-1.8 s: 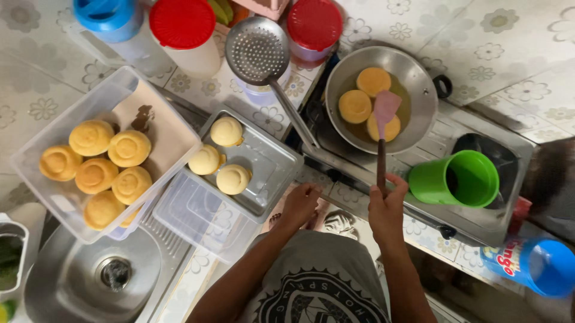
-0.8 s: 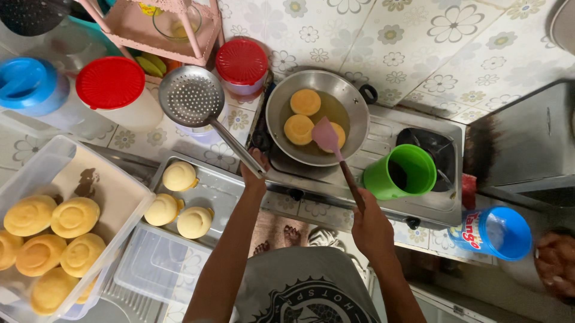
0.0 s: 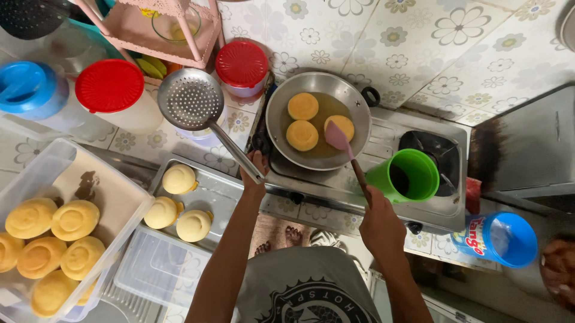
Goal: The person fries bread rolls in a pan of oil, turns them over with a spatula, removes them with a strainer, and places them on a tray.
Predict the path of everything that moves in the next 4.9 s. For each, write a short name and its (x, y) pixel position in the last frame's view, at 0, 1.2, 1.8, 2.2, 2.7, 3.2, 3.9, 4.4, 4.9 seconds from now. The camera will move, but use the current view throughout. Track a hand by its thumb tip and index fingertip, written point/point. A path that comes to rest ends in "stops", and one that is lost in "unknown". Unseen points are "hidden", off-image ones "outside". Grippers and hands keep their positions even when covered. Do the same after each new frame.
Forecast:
pink spatula with wooden handle: (351, 157) (338, 148) (344, 147) (345, 147) (350, 145) (346, 152) (349, 154) (348, 155) (349, 145)
round golden bread roll: (302, 135) (319, 140) (334, 135) (334, 134) (336, 132) (338, 129) (338, 127) stops
round golden bread roll: (340, 128) (321, 102) stops
right hand: (369, 208)/(369, 187) (355, 200)/(354, 178) (358, 201)/(360, 178) (359, 201)/(361, 179) (363, 199)/(366, 178) (358, 204)/(360, 183) (361, 205)/(362, 184) (360, 204)/(360, 183) (363, 200)/(364, 178)

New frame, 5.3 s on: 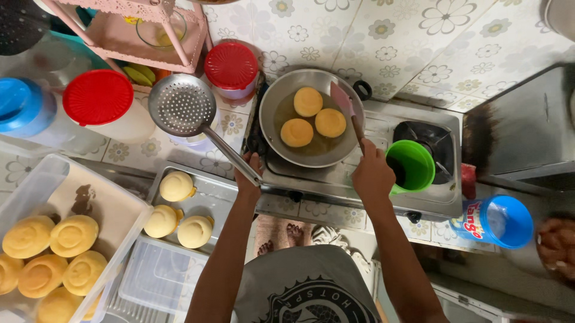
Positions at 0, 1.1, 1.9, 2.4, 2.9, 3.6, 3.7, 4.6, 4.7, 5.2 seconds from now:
pink spatula with wooden handle: (353, 117) (339, 143) (338, 146) (346, 145) (343, 150) (348, 128) (346, 123) (337, 128) (337, 134) (345, 148)
right hand: (364, 158)/(365, 140) (359, 190)/(356, 168) (358, 192)/(355, 172) (364, 190)/(361, 170) (362, 195)/(359, 175) (361, 176)/(361, 157) (358, 168)/(359, 149) (356, 176)/(353, 155) (357, 182)/(354, 161) (367, 195)/(362, 175)

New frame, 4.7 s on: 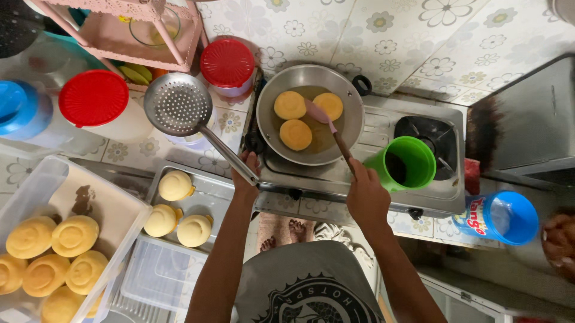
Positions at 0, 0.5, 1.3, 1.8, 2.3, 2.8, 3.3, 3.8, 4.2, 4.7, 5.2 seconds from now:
pink spatula with wooden handle: (334, 131) (343, 145) (347, 142) (348, 143) (350, 147) (349, 143) (348, 144) (350, 144) (353, 143) (354, 143) (361, 144)
left hand: (253, 152)/(251, 153) (254, 152)/(251, 152) (253, 153)/(250, 152) (253, 156)/(252, 154) (243, 158)/(250, 155) (247, 159)/(252, 156) (245, 161)/(252, 160) (240, 160)/(252, 162) (245, 161)/(252, 162) stops
right hand: (355, 180)/(352, 158) (366, 193)/(361, 173) (367, 192)/(364, 171) (367, 193)/(365, 172) (368, 195)/(365, 174) (365, 194)/(363, 174) (365, 195)/(365, 175) (366, 195)/(365, 175) (367, 194)/(368, 174) (369, 193)/(369, 174) (373, 196)/(375, 176)

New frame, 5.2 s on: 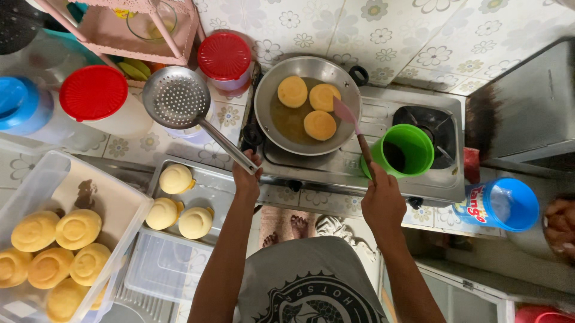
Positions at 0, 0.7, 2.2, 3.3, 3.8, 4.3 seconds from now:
pink spatula with wooden handle: (358, 133) (360, 130) (360, 100) (340, 132) (338, 140) (326, 136)
round golden bread roll: (324, 98) (324, 98) (324, 98) (316, 127) (322, 115) (311, 96)
right hand: (372, 183)/(373, 164) (374, 178)/(375, 159) (368, 151)/(370, 123) (364, 174)/(364, 155) (362, 175)/(356, 158) (344, 159)/(345, 149)

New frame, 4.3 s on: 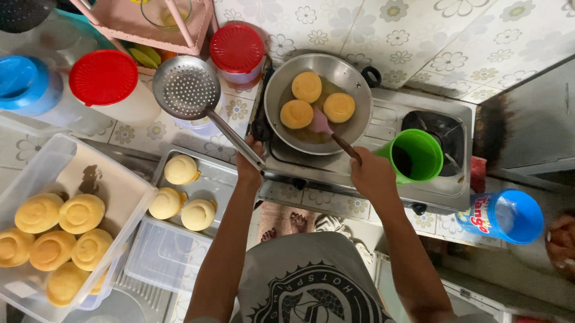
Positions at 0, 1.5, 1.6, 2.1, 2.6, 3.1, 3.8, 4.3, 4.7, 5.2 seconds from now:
pink spatula with wooden handle: (334, 135) (341, 131) (339, 130) (332, 122) (337, 126) (336, 113) (345, 126) (359, 138) (352, 129) (348, 121)
round golden bread roll: (339, 108) (339, 108) (339, 108) (339, 108) (339, 108) (339, 108) (339, 108) (339, 108) (339, 108) (330, 91)
round golden bread roll: (306, 87) (306, 87) (306, 87) (298, 86) (299, 93) (297, 83) (297, 98) stops
right hand: (352, 160)/(353, 150) (358, 154)/(360, 146) (354, 153)/(356, 146) (354, 147)/(350, 135) (360, 157)/(357, 142) (360, 149)/(357, 133) (370, 160)/(364, 143) (381, 159)/(380, 153) (371, 141)/(373, 140) (371, 138)/(373, 134)

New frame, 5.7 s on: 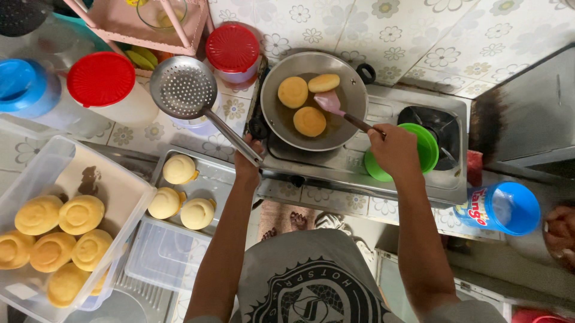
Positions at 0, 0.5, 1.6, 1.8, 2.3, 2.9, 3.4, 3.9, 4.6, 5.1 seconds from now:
pink spatula with wooden handle: (345, 115) (343, 112) (344, 114) (340, 102) (334, 77) (352, 97) (340, 135) (340, 132) (335, 137) (322, 148)
round golden bread roll: (309, 121) (309, 121) (309, 121) (309, 121) (309, 121) (309, 121) (309, 121) (322, 108) (311, 124) (318, 121)
round golden bread roll: (323, 83) (323, 80) (320, 78) (315, 68) (321, 82) stops
right hand: (369, 131)/(371, 127) (367, 128)/(368, 123) (369, 131)/(371, 127) (370, 120)/(370, 115) (364, 110)/(359, 94) (376, 131)/(378, 119) (368, 162)/(369, 150) (361, 156)/(363, 148) (370, 159)/(371, 154) (361, 163)/(359, 163)

